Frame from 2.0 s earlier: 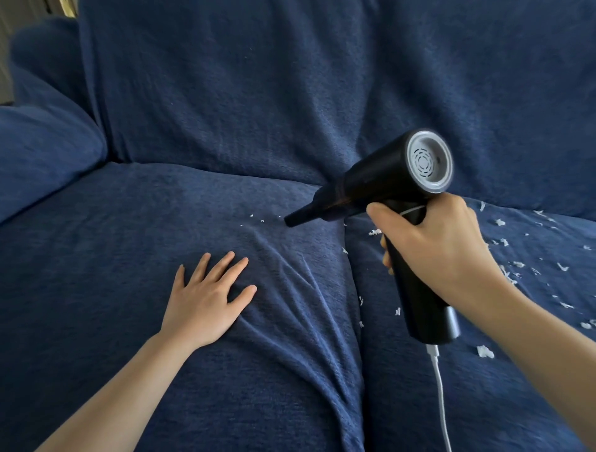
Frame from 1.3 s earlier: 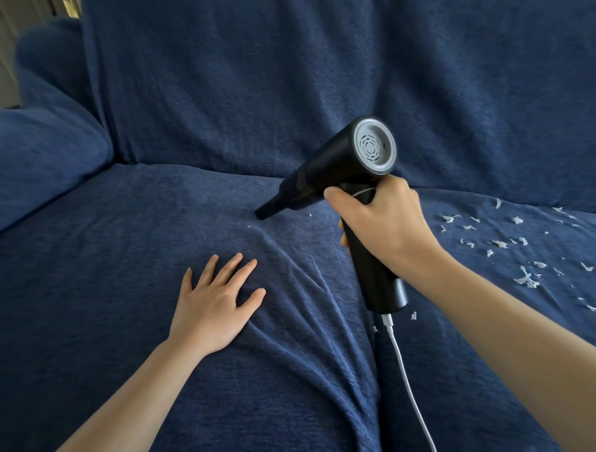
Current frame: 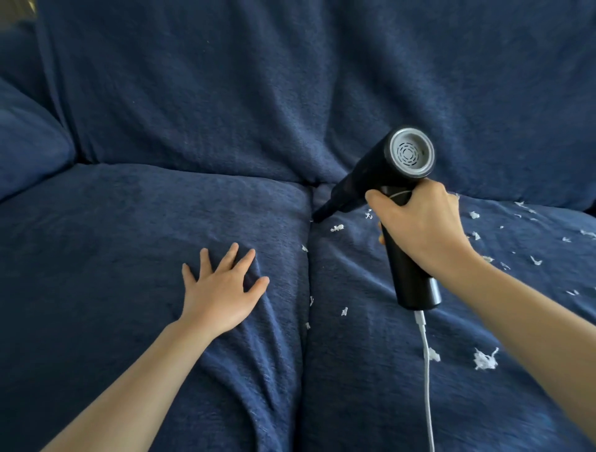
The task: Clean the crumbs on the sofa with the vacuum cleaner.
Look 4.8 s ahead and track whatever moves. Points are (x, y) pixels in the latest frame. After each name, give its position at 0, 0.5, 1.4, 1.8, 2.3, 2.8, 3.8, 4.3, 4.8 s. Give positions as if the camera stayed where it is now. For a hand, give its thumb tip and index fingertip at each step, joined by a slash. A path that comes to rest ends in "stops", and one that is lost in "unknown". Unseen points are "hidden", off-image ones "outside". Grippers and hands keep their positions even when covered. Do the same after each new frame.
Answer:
black handheld vacuum cleaner: (389, 180) (406, 188) (517, 252) (554, 288) outside (509, 204) (522, 175) outside outside
left hand: (265, 273)/(251, 244) (263, 276)/(253, 247) (249, 285)/(245, 259) (262, 304)/(248, 270) (286, 312)/(254, 275) (309, 300)/(279, 267) (382, 295)/(355, 262) (367, 293)/(350, 268) (379, 310)/(359, 285)
right hand: (375, 188)/(386, 216) (390, 203)/(400, 228) (490, 284)/(502, 315) (522, 323)/(546, 369) outside (491, 222)/(514, 255) (506, 186)/(513, 214) outside outside

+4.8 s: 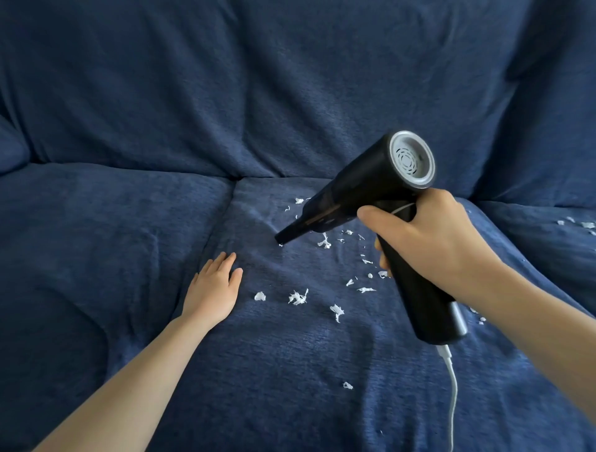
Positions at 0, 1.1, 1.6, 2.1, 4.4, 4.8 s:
black handheld vacuum cleaner: (380, 191) (440, 238) (468, 245) (513, 263) outside outside
left hand: (237, 267)/(233, 251) (252, 278)/(240, 259) (257, 280)/(244, 258) (271, 290)/(253, 265) (309, 309)/(301, 283) (326, 300)/(315, 273)
right hand: (365, 211)/(380, 238) (418, 261)/(437, 293) (453, 280)/(471, 308) (493, 296)/(514, 334) outside outside

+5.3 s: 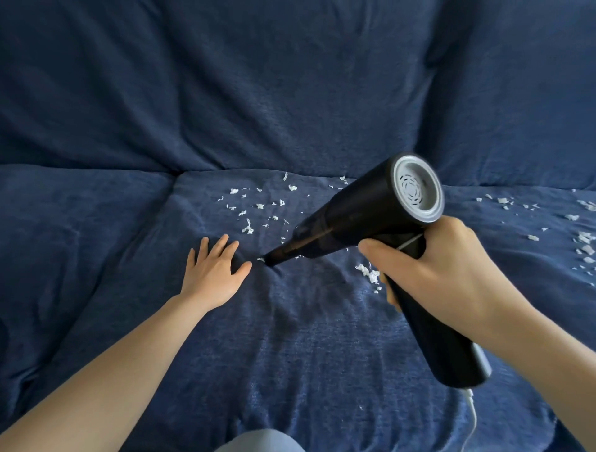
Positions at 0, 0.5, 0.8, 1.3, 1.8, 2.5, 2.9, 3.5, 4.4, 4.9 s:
black handheld vacuum cleaner: (384, 222) (353, 195) (343, 200) (312, 178) (303, 172) (276, 158) (267, 151) (273, 139) (304, 142) (300, 146)
left hand: (249, 261)/(235, 238) (244, 262)/(231, 237) (243, 262)/(231, 238) (239, 241)/(225, 223) (237, 242)/(225, 222) (236, 242)/(226, 222) (239, 242)/(226, 222) (237, 230)/(227, 213) stops
right hand: (368, 242)/(392, 279) (338, 215)/(361, 250) (328, 219)/(353, 250) (302, 190)/(322, 213) (292, 183)/(313, 208) (266, 170)/(282, 187) (259, 165)/(270, 180) (265, 150)/(275, 163) (295, 151)/(304, 166) (292, 156)/(302, 170)

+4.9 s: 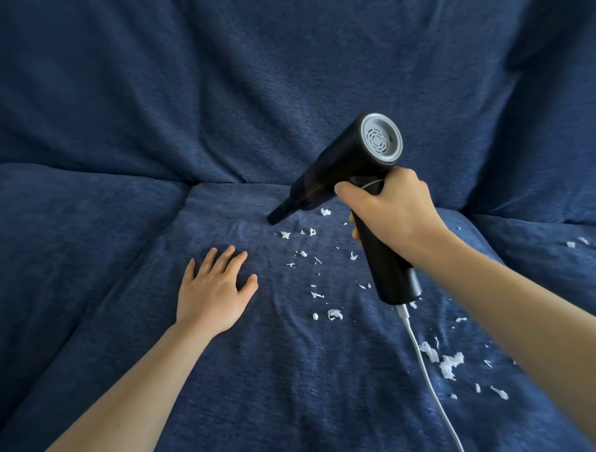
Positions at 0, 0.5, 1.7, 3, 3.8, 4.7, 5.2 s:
black handheld vacuum cleaner: (355, 171) (399, 181) (438, 184) (469, 215) (520, 228) outside outside
left hand: (253, 273)/(243, 247) (256, 276)/(241, 251) (254, 276)/(241, 252) (273, 286)/(260, 259) (269, 289)/(258, 262) (288, 304)/(261, 273) (287, 305)/(260, 275)
right hand: (343, 186)/(355, 205) (385, 199)/(398, 223) (417, 196)/(430, 208) (444, 237)/(479, 270) (493, 246)/(527, 288) outside outside

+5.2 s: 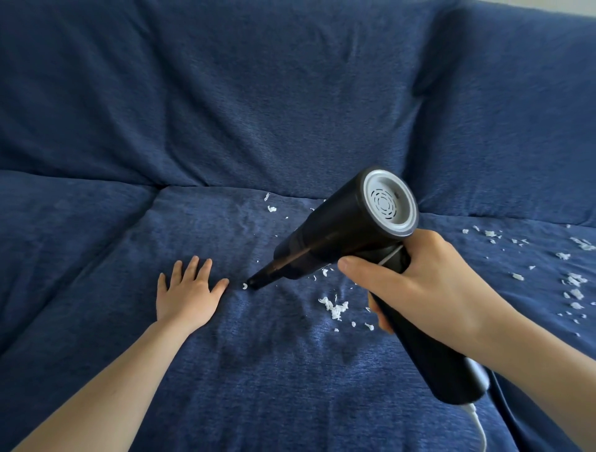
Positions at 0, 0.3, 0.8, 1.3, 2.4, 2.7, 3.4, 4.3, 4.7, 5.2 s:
black handheld vacuum cleaner: (359, 239) (375, 238) (374, 234) (356, 237) (318, 191) (323, 180) (315, 170) (336, 188) (346, 184) (372, 201)
left hand: (224, 276)/(207, 255) (224, 276)/(208, 255) (224, 276)/(208, 255) (225, 277)/(207, 255) (254, 261)/(242, 240) (261, 250)/(251, 231) (259, 251)/(250, 230) (260, 259)/(249, 239) (259, 259)/(248, 240) (260, 267)/(249, 246)
right hand: (343, 260)/(376, 289) (358, 260)/(389, 288) (355, 255)/(384, 286) (339, 258)/(371, 292) (308, 201)/(322, 216) (314, 186)/(325, 201) (308, 178)/(317, 189) (329, 197)/(341, 209) (336, 194)/(347, 208) (361, 212)/(375, 228)

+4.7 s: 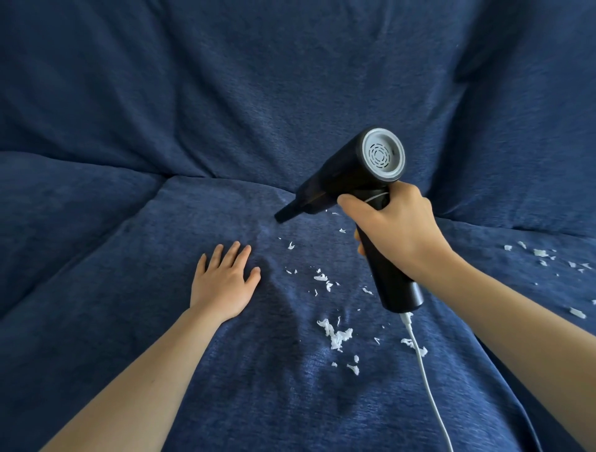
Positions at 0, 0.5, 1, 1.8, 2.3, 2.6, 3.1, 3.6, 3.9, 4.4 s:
black handheld vacuum cleaner: (358, 185) (390, 209) (423, 224) (471, 252) (496, 253) (523, 269) (552, 294) (567, 317) outside outside
left hand: (256, 265)/(247, 241) (255, 274)/(246, 248) (257, 285)/(246, 257) (265, 306)/(257, 275) (262, 304)/(255, 274) (258, 308)/(248, 275) (292, 302)/(292, 275) (284, 305)/(283, 278) (280, 305)/(281, 279) (282, 316)/(278, 287)
right hand: (344, 197)/(358, 215) (374, 222)/(392, 245) (407, 238)/(426, 264) (446, 269)/(478, 308) (469, 274)/(500, 309) (500, 296)/(531, 334) (532, 325)/(566, 372) (554, 351)/(580, 392) outside outside

